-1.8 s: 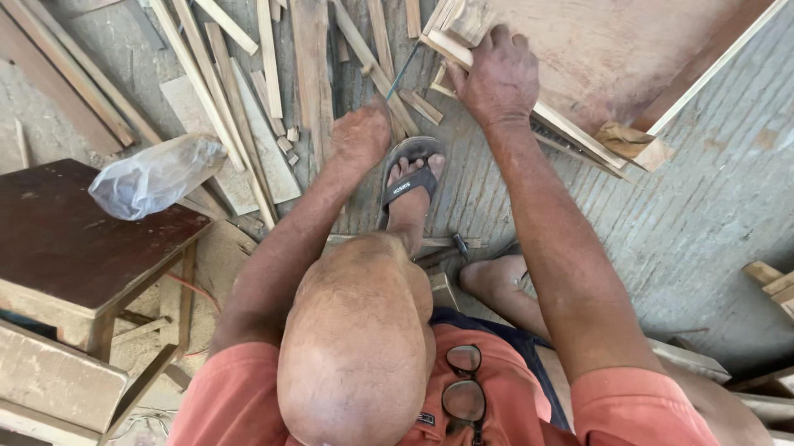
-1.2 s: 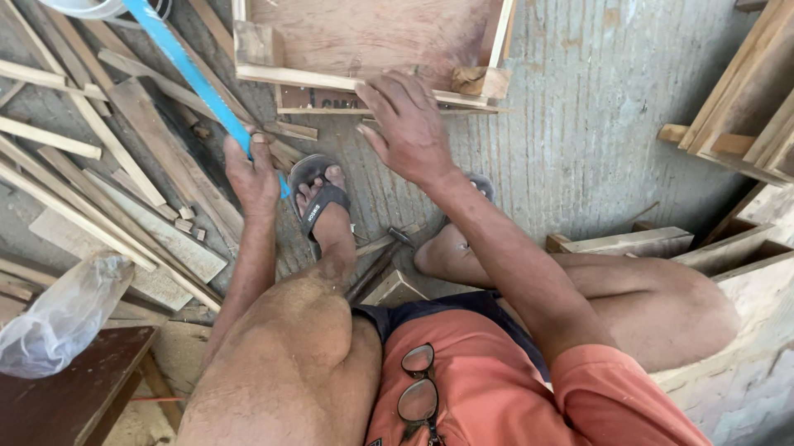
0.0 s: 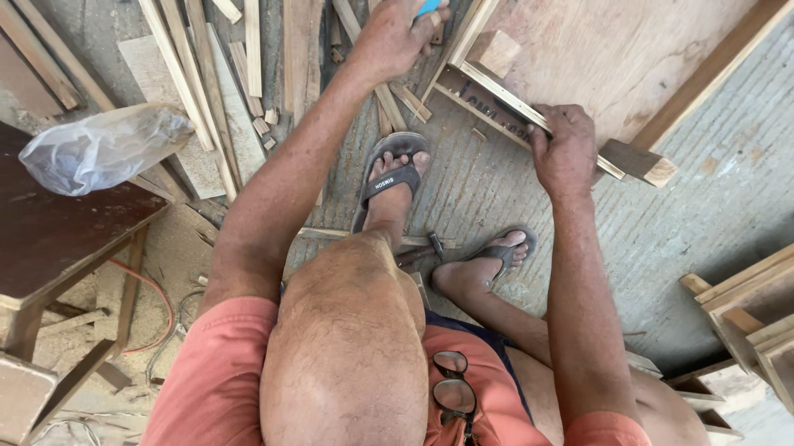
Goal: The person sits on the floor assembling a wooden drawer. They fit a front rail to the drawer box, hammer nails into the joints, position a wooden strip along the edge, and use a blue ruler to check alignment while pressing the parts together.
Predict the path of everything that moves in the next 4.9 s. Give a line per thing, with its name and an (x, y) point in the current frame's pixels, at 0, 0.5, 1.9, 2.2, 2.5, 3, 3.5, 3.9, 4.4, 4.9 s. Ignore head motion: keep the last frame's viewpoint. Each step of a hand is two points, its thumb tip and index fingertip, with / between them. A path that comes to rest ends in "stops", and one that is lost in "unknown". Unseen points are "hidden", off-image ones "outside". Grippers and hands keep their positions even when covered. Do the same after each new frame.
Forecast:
wooden drawer box: (608, 62) (618, 53) outside outside (749, 56) (646, 87) (654, 82) (651, 65) (660, 94) (654, 105)
blue hacksaw blade: (428, 7) (430, 25) outside outside outside (434, 36) (419, 51) (327, 58) (450, 59) (423, 74)
left hand: (439, 13)/(444, 5) (433, 60)/(436, 35) (696, 33)/outside (706, 15)/outside outside (472, 87)/(455, 85) (447, 88)/(438, 89) (369, 124)/(367, 105) (395, 119)/(402, 92) (371, 134)/(367, 128)
right hand: (529, 127)/(535, 105) (540, 125)/(552, 112) outside outside outside unknown

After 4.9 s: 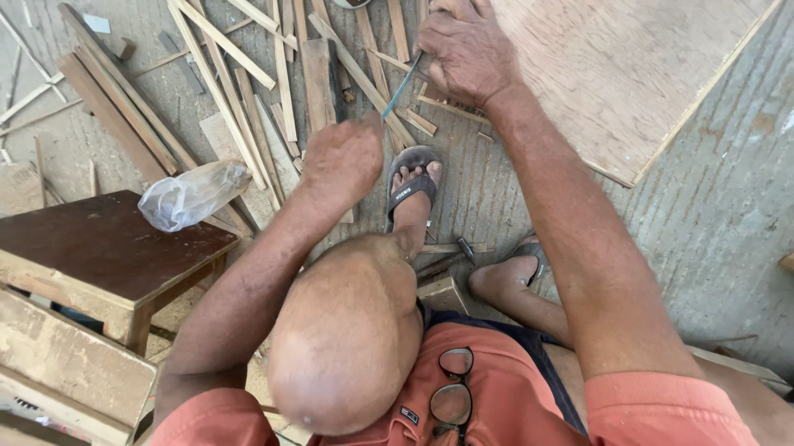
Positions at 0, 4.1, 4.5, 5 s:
wooden drawer box: (620, 62) (601, 78) (625, 17) outside
blue hacksaw blade: (401, 87) (385, 154) (354, 139) (379, 121)
left hand: (367, 142)/(365, 139) (361, 195)/(357, 180) (347, 182)/(342, 178) (374, 163)/(366, 156)
right hand: (440, 58)/(431, 51) (423, 86)/(402, 10) (427, 88)/(417, 74) (430, 78)/(433, 65)

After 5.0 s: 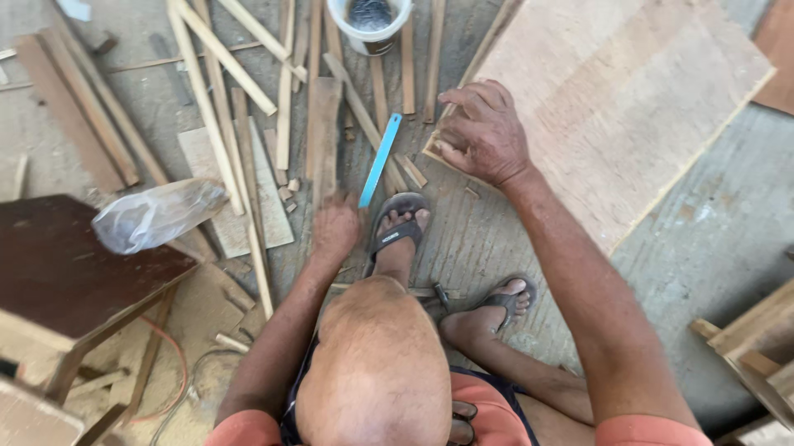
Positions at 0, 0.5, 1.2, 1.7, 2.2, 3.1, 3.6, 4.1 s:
wooden drawer box: (602, 105) (585, 123) (607, 259) (581, 232) (584, 227) (578, 211) stops
blue hacksaw blade: (377, 167) (376, 186) stops
long notched wooden strip: hidden hidden hidden hidden hidden hidden (232, 101) (237, 128)
left hand: (366, 206)/(357, 198) (483, 87)/(472, 70) (560, 287)/(611, 234) (509, 250)/(564, 213) (508, 235)/(576, 201) (263, 93)/(241, 97) (248, 119)/(259, 113) (261, 155)/(270, 149)
right hand: (443, 144)/(448, 133) (653, 168)/(680, 161) (591, 308)/(549, 262) (588, 282)/(552, 237) (679, 318)/(696, 312) (701, 292)/(703, 283) unknown

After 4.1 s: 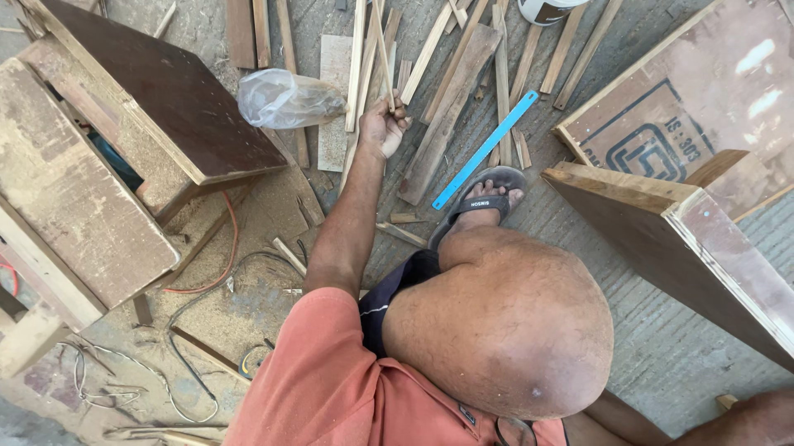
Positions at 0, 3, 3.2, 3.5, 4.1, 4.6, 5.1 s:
wooden drawer box: (676, 242) (676, 242) (676, 242) (676, 242) (676, 242) (664, 248) (642, 231)
long notched wooden strip: (381, 50) (472, 80) (498, 73) (655, 132) outside (762, 324) (740, 307)
left hand: (390, 84)/(400, 82) (454, 171)/(480, 154) (479, 169)/(503, 154) (596, 204)/(602, 202) (630, 224)/(643, 216) (630, 203)/(660, 194) (615, 193)/(649, 187)

